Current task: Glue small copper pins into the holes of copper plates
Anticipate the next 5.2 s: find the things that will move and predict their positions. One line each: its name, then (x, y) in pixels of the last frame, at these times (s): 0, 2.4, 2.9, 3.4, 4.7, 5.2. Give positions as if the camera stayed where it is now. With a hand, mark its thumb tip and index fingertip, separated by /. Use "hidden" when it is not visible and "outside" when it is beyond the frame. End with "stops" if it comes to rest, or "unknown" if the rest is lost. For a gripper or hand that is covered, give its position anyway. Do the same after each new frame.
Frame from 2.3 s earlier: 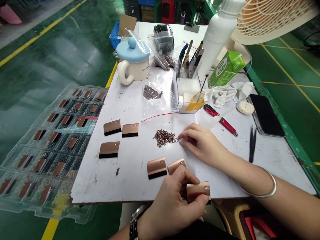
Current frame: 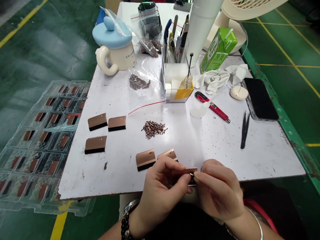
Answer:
copper plate with black edge: (187, 175) (165, 181) (165, 181) (163, 181) (176, 192) (183, 191)
thin black applicator stick: (190, 67) hidden (193, 166) (223, 33) (194, 68) (194, 68)
left hand: (190, 176)/(183, 173) (150, 202)/(152, 213) (149, 206)/(149, 217) (145, 215)/(152, 213) (156, 219)/(167, 226) (176, 203)/(180, 210)

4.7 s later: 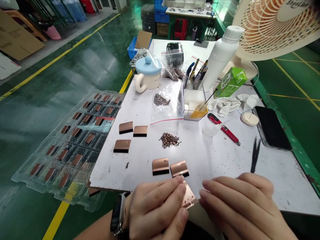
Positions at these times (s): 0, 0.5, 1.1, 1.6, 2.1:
copper plate with black edge: (188, 197) (195, 196) (172, 180) (140, 167) (139, 165)
left hand: (174, 210)/(182, 218) (190, 202)/(197, 200) (169, 184)/(173, 179) (141, 163)/(138, 161) (128, 151)/(120, 144)
right hand: (220, 213)/(199, 198) (210, 196)/(203, 198) (202, 188)/(198, 188) (223, 173)/(222, 168) (218, 134)/(224, 122)

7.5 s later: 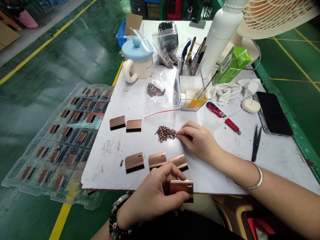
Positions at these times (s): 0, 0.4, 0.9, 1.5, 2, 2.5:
copper plate with black edge: (182, 190) (180, 183) (184, 177) (185, 179) stops
small copper pin: (176, 135) (189, 142) (196, 177) (194, 177) (193, 177) hidden
left hand: (192, 195)/(183, 185) (190, 186)/(181, 176) (193, 180)/(187, 171) (194, 181)/(188, 176) (190, 182)/(188, 181) (187, 181)/(193, 177)
right hand: (180, 134)/(179, 137) (195, 142)/(192, 145) (205, 182)/(198, 177) (203, 181)/(195, 180) (203, 182)/(195, 182) (204, 182)/(200, 174)

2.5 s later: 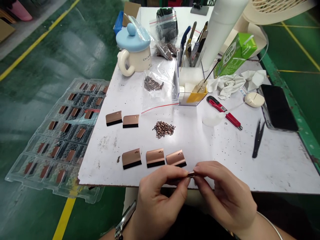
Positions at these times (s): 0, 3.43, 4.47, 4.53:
copper plate with black edge: (184, 177) (167, 168) (183, 176) (179, 171)
left hand: (183, 179)/(189, 175) (168, 170)/(164, 166) (179, 180)/(183, 176) (180, 171)/(183, 169)
right hand: (201, 179)/(196, 172) (232, 166)/(227, 164) (196, 177)/(195, 182) (196, 170)/(195, 174)

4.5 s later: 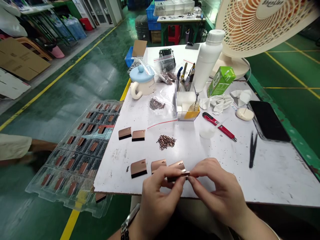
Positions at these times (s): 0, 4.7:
copper plate with black edge: (179, 176) (174, 153)
copper plate with black edge: (138, 135) (184, 186)
left hand: (180, 177)/(182, 174) (190, 189)/(180, 185)

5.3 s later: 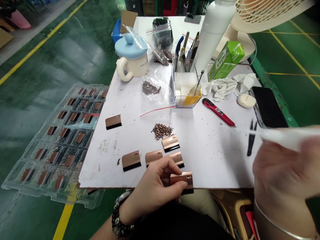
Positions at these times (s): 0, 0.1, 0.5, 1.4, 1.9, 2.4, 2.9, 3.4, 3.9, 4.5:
copper plate with black edge: (182, 182) (181, 183) (180, 185) (180, 184) (180, 179) (181, 174) (193, 182) (194, 184) (195, 186) (192, 184)
translucent white glue bottle: hidden (247, 122) (210, 118) stops
small copper pin: hidden hidden hidden hidden (176, 132) (205, 160) (201, 180) (200, 182) (202, 186) hidden
left hand: (189, 183)/(179, 178) (189, 183)/(178, 178) (188, 185)/(175, 179) (186, 186)/(177, 179) (186, 181)/(175, 174) (186, 176)/(176, 168) (202, 184)/(191, 178) (206, 188)/(191, 183) (203, 189)/(192, 185) (199, 187)/(189, 186)

